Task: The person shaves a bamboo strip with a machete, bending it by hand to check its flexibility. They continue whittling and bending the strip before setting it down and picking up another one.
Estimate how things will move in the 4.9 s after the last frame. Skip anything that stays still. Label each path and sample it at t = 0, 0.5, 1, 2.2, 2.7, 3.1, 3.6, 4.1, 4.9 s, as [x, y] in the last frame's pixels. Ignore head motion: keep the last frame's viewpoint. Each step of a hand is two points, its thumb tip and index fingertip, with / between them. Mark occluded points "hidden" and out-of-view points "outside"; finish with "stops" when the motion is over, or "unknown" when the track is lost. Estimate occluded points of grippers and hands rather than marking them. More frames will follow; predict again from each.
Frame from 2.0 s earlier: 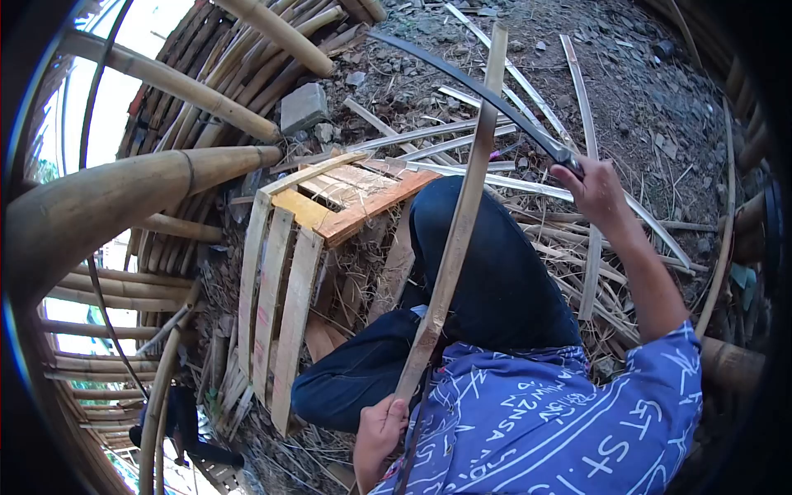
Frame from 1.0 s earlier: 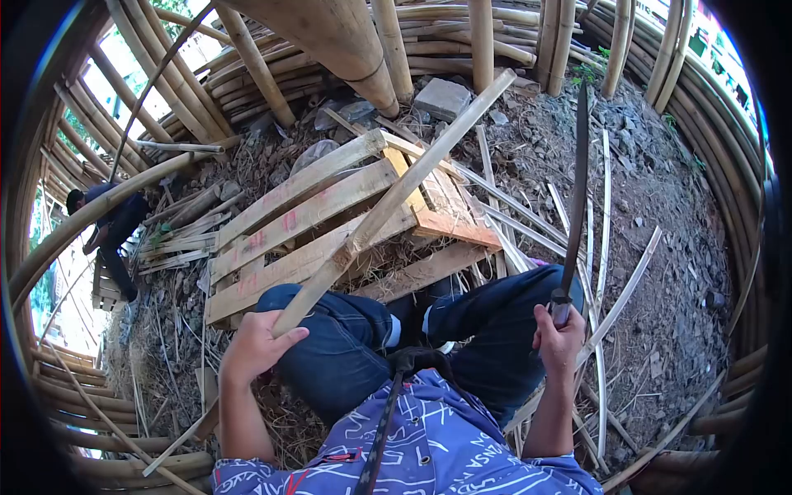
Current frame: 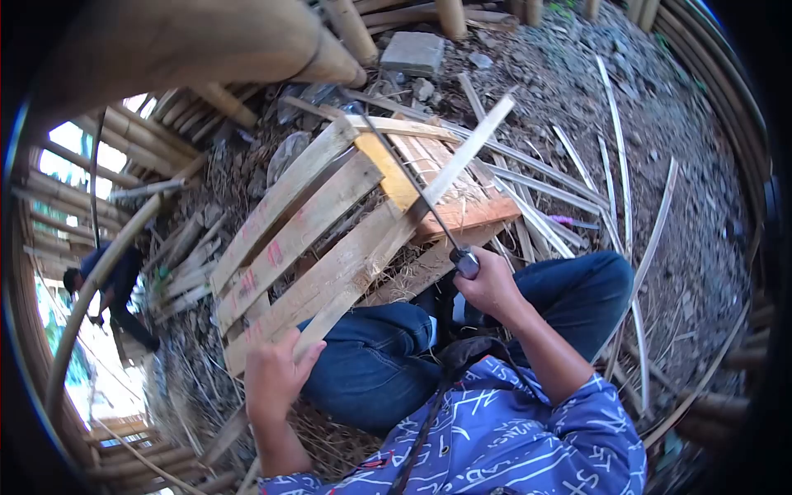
machete with dark handle: [418, 192] [429, 189] [412, 200] [520, 200] [615, 250] [606, 227] [653, 230] [617, 157] [646, 223]
long flat bamboo strip: [375, 264] [380, 245] [381, 238] [443, 270] [525, 329] [542, 348] [543, 362] [505, 280] [552, 334]
left hand: [323, 342]/[295, 346] [326, 334]/[292, 332] [334, 305]/[307, 300] [379, 327]/[342, 325] [466, 378]/[430, 372] [479, 396]/[446, 392] [484, 406]/[450, 401] [434, 329]/[388, 318] [490, 376]/[457, 366]
right hand: [460, 270]/[463, 261] [469, 279]/[471, 268] [475, 276]/[476, 267] [542, 304]/[546, 291] [610, 354]/[614, 341] [628, 320]/[633, 316] [636, 338]/[640, 333] [639, 257]/[639, 249] [648, 334]/[653, 330]

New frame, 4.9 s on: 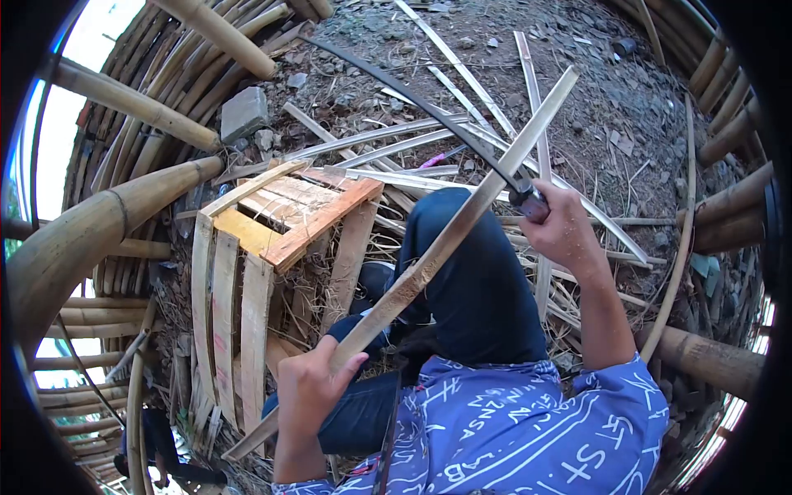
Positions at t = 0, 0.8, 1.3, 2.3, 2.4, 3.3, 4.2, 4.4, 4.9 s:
machete with dark handle: [439, 116] [419, 184] [451, 117] [503, 59] [511, 87] [465, 151] [462, 129] [457, 126] [460, 99]
long flat bamboo strip: [412, 282] [425, 299] [422, 311] [405, 324] [403, 330] [441, 248] [428, 257] [425, 252] [416, 258]
left hand: [365, 352]/[334, 357] [396, 374]/[367, 381] [393, 386]/[364, 397] [362, 399]/[335, 412] [357, 406]/[332, 419] [401, 318]/[384, 323] [406, 309]/[388, 320] [405, 317]/[386, 328] [388, 336]/[369, 350]
right hand: [535, 211]/[539, 203] [517, 246]/[516, 238] [540, 175]/[541, 170] [549, 135]/[554, 134] [554, 144]/[558, 143] [498, 272]/[511, 274] [495, 192]/[500, 197] [492, 188]/[497, 190] [495, 150]/[505, 151]

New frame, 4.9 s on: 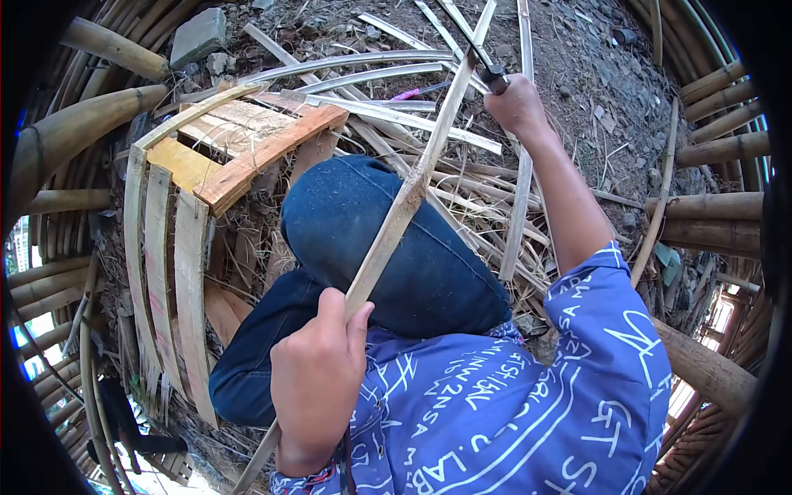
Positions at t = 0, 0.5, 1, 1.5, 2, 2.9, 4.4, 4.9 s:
machete with dark handle: [463, 30] [483, 20] [473, 9] [569, 47] [308, 108] [270, 184] [436, 45] [345, 89]
long flat bamboo strip: [408, 198] [382, 263] [361, 311] [318, 259] [390, 210] [374, 220] [297, 284] [348, 262]
left hand: [367, 302]/[342, 322] [332, 377]/[304, 384] [311, 442]/[299, 428] [297, 367]/[297, 369] [348, 307]/[344, 340] [342, 315]/[339, 340] [295, 376]/[301, 399] [326, 360]/[329, 383]
right hand: [493, 90]/[501, 94] [504, 69]/[510, 71] [500, 61]/[505, 63] [510, 160]/[520, 167] [463, 213]/[465, 201] [442, 187]/[446, 171] [457, 116]/[461, 118] [467, 201]/[464, 191]

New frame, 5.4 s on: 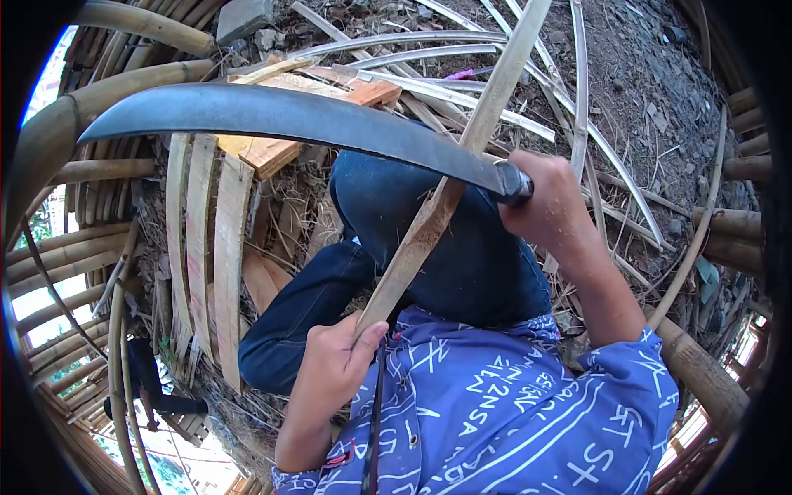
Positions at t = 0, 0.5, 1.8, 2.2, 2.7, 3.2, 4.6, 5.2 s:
machete with dark handle: [340, 124] [511, 29] [419, 41] [547, 18] [381, 120] [470, 49] [539, 7] [587, 31]
long flat bamboo strip: [431, 223] [423, 245] [395, 259] [394, 270] [382, 265] [370, 258] [358, 288] [228, 273]
left hand: [381, 317]/[374, 338] [379, 343]/[374, 355] [357, 366]/[355, 377] [329, 388]/[332, 401] [328, 387]/[331, 404] [315, 379]/[318, 399] [295, 398]/[287, 409] [205, 339]/[190, 344]
right hand: [507, 188]/[511, 179] [547, 85]/[548, 85] [552, 103]/[553, 101] [576, 82]/[580, 81] [524, 156]/[531, 147] [520, 142]/[520, 138] [572, 68]/[581, 73] [581, 130]/[587, 138]

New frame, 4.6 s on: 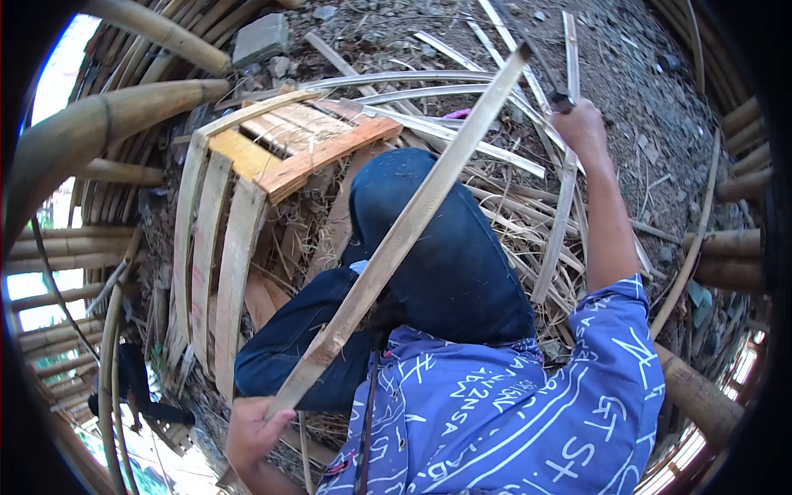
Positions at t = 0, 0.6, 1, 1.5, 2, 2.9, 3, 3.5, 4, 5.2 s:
machete with dark handle: [530, 49] [571, 72] outside [565, 42] [700, 53] [589, 190] [600, 189] [624, 189] [599, 149] [306, 179]
long flat bamboo strip: [353, 307] [242, 279] [255, 249] [364, 187] [550, 129] [544, 148] [555, 143] [556, 114] [335, 122] [340, 182]
left hand: [287, 402]/[279, 412] [213, 335]/[197, 339] [227, 295]/[187, 290] [321, 206]/[308, 168] [393, 196]/[380, 161] [563, 198]/[555, 176] [578, 224]/[576, 209] [566, 129]/[569, 133] [297, 194]/[305, 212] [315, 290]/[308, 292]
right hand: [558, 108]/[567, 111] [563, 166]/[570, 174] [563, 147]/[568, 131] [608, 183]/[624, 183] [686, 210]/[692, 217] [581, 236]/[578, 238] [585, 228]/[582, 229] [616, 217]/[617, 217] [550, 213]/[560, 206] [378, 280]/[400, 265]

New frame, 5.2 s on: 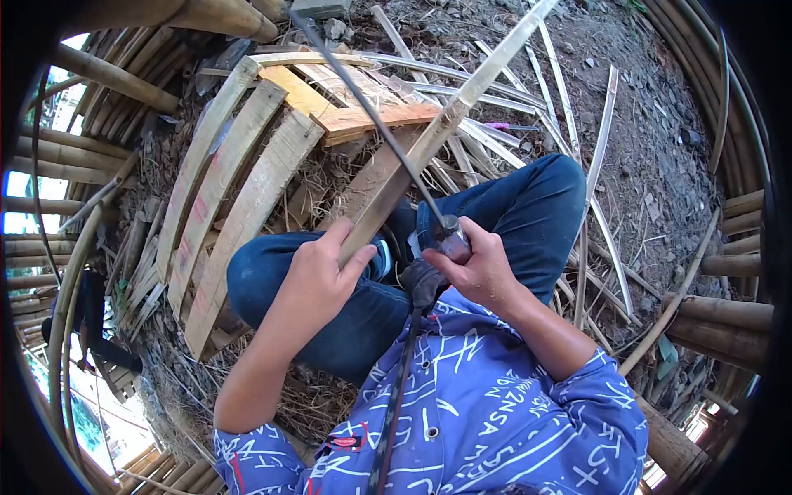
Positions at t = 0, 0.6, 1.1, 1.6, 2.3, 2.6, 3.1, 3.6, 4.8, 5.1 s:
machete with dark handle: [384, 130] [532, 125] [481, 120] [446, 147] [503, 97] [520, 87] [565, 96] [612, 138] [656, 119] [570, 181]
long flat bamboo strip: [427, 142] [570, 168] [568, 164] [557, 163] [546, 175] [554, 171] [561, 166] [566, 166] [555, 161] [558, 170]
left hand: [367, 244]/[353, 246] [513, 235]/[506, 240] [510, 228]/[503, 252] [509, 224]/[497, 240] [509, 232]/[498, 248] [506, 232]/[493, 249] [507, 233]/[492, 249] [507, 232]/[495, 252] [482, 238]/[469, 266] [499, 233]/[483, 259]
right hand: [430, 250]/[453, 241] [551, 251]/[569, 244] [549, 237]/[567, 231] [552, 221]/[557, 214] [583, 183]/[586, 180] [598, 171]/[602, 172] [575, 178]/[581, 180] [578, 215]/[580, 221] [622, 171]/[619, 179] [567, 227]/[570, 230]

